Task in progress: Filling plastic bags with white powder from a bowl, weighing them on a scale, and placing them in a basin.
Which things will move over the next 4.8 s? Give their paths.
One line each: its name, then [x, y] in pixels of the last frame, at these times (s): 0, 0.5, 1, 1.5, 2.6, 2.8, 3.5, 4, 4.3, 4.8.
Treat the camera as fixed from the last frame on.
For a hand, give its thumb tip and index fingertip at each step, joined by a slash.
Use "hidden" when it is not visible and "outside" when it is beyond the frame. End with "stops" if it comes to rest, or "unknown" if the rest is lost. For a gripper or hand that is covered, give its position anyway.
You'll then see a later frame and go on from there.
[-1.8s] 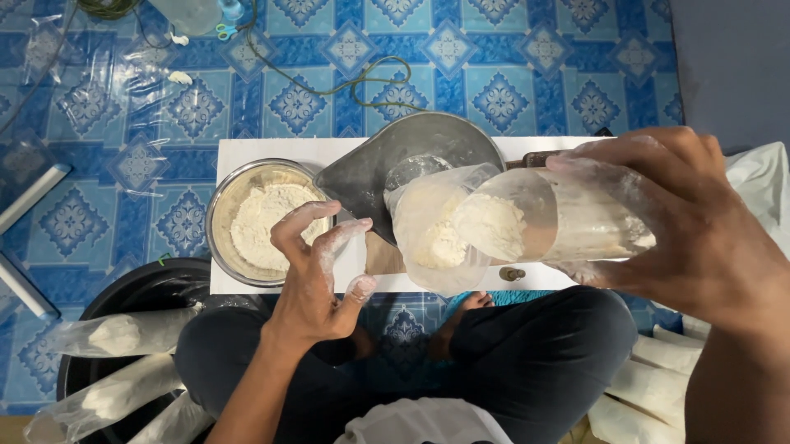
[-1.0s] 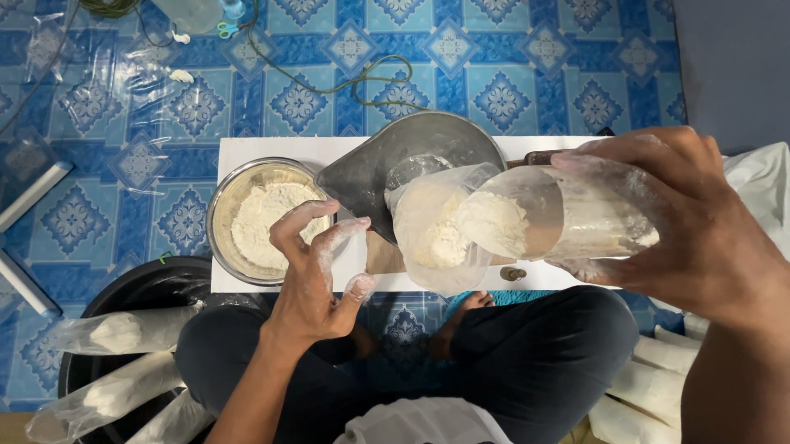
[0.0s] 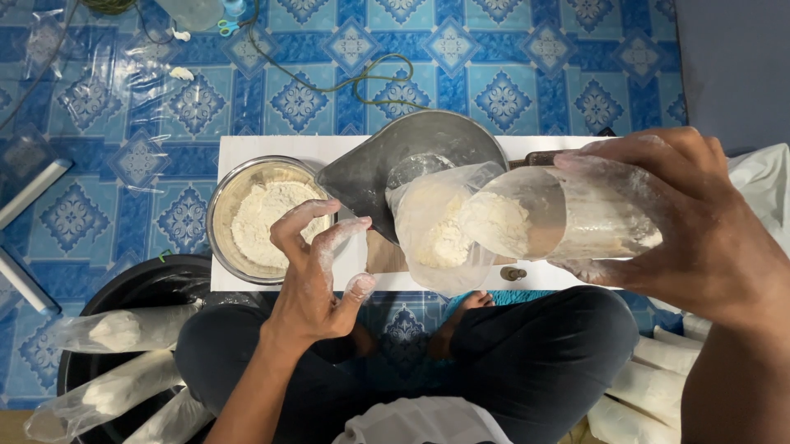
clear plastic scoop: [562, 213] [564, 214] [564, 215] [564, 215] [547, 217] [536, 222] [534, 220] [572, 214] stops
right hand: [579, 273]/[572, 166] [588, 278]/[576, 170] [587, 275]/[577, 168] [586, 270]/[577, 169] [560, 260]/[563, 173] [567, 259]/[553, 181] [568, 254]/[546, 178] [592, 263]/[595, 160] [590, 270]/[599, 168] [585, 269]/[595, 168]

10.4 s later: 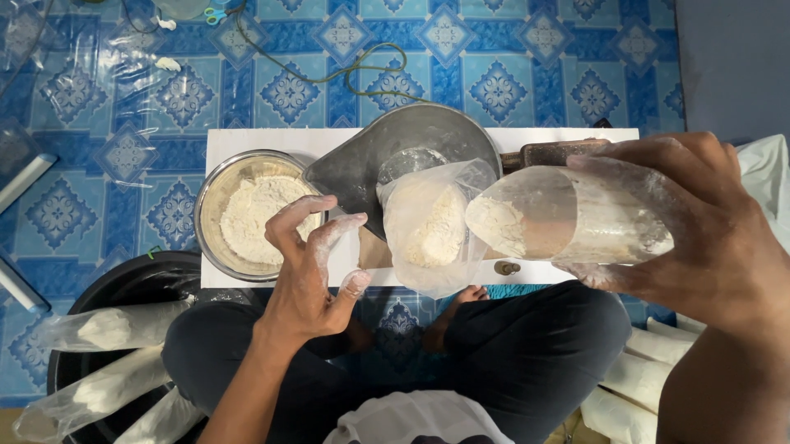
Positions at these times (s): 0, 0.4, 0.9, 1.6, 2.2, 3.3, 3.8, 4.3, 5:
clear plastic scoop: [569, 216] [567, 216] [567, 216] [566, 217] [554, 216] [537, 222] [560, 207] [564, 214] [566, 215]
right hand: [584, 267]/[586, 165] [577, 266]/[583, 166] [572, 261]/[582, 168] [574, 269]/[581, 167] [576, 262]/[566, 169] [566, 267]/[555, 196] [571, 263]/[583, 155] [566, 262]/[586, 157] [562, 262]/[584, 160]

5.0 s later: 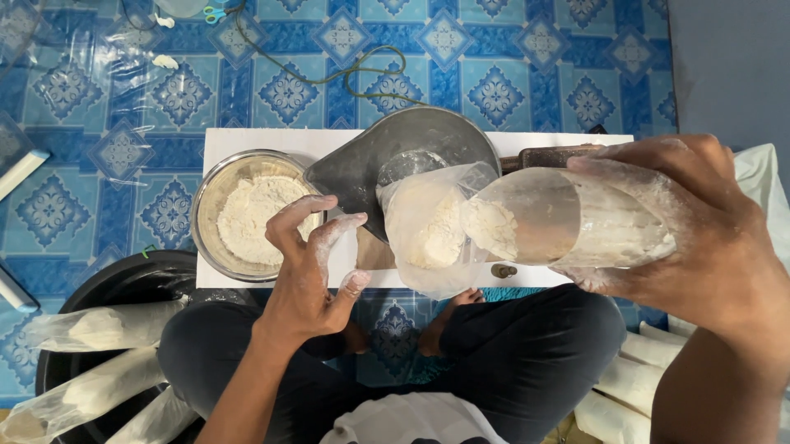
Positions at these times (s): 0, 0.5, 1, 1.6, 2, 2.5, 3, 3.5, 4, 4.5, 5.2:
clear plastic scoop: [568, 218] [564, 218] [564, 218] [564, 219] [562, 220] [562, 220] [559, 220] [512, 293] [284, 262] [281, 212] [289, 213]
left hand: [361, 271]/[361, 216] [360, 270]/[361, 215] [361, 271]/[358, 216] [363, 272]/[360, 216] [361, 273]/[359, 216] [360, 270]/[359, 217] [357, 273]/[354, 216] [198, 268]/[153, 218] [102, 273]/[108, 239] [114, 256]/[109, 242] [123, 254]/[118, 237]
right hand: [563, 264]/[587, 164] [559, 264]/[582, 164] [560, 262]/[579, 166] [560, 260]/[577, 168] [561, 260]/[578, 167] [559, 262]/[575, 169] [565, 265]/[576, 171] [560, 433]/[548, 226] [273, 288]/[278, 250] [283, 214]/[259, 204] [302, 217]/[274, 200]

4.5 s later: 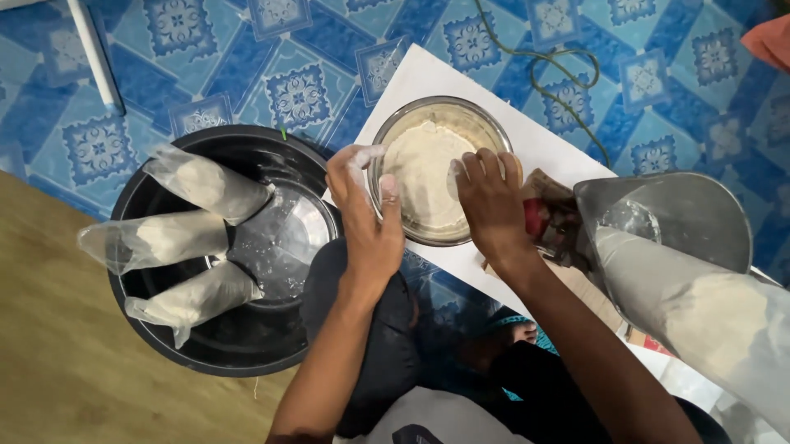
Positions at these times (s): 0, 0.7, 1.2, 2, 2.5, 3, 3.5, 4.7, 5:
clear plastic scoop: [462, 183] [455, 183] [479, 192] stops
plastic bag of white powder: [710, 318] [710, 318] [710, 318] [762, 343] [738, 309] [737, 293] [770, 301] [763, 284] [769, 293]
left hand: [388, 176]/[381, 153] [395, 177]/[387, 152] [454, 197]/[440, 170] [742, 363]/[692, 304] [703, 277]/[676, 269] [732, 231]/[696, 239] [775, 244]/[742, 267] outside outside
right hand: [471, 189]/[459, 167] [472, 196]/[460, 166] [508, 350]/[516, 317] outside outside outside outside outside outside

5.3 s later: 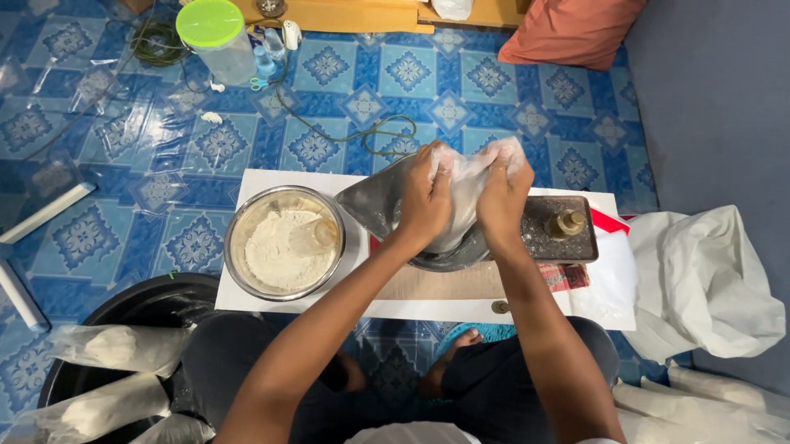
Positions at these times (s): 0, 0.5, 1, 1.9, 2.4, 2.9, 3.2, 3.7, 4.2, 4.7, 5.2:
plastic bag of white powder: [463, 197] [459, 199] [452, 198] [449, 196] [446, 201] [448, 200] [446, 201] [449, 208] [440, 220] [444, 200] [496, 185]
left hand: [442, 153]/[452, 171] [444, 153]/[452, 157] [434, 172]/[430, 165] [423, 169]/[423, 158] [431, 158]/[422, 152] [429, 155]/[420, 148] [449, 176]/[447, 136] [458, 171]/[453, 158] [462, 171]/[461, 164] [443, 226]/[423, 156] [452, 236]/[438, 179]
right hand: [506, 150]/[480, 160] [497, 170]/[498, 146] [488, 159]/[492, 160] [493, 153]/[493, 154] [497, 154]/[500, 153] [481, 158]/[475, 172] [478, 152]/[475, 165] [489, 168]/[498, 140] [445, 181]/[452, 162] [451, 158]/[433, 166] [515, 132]/[480, 155]

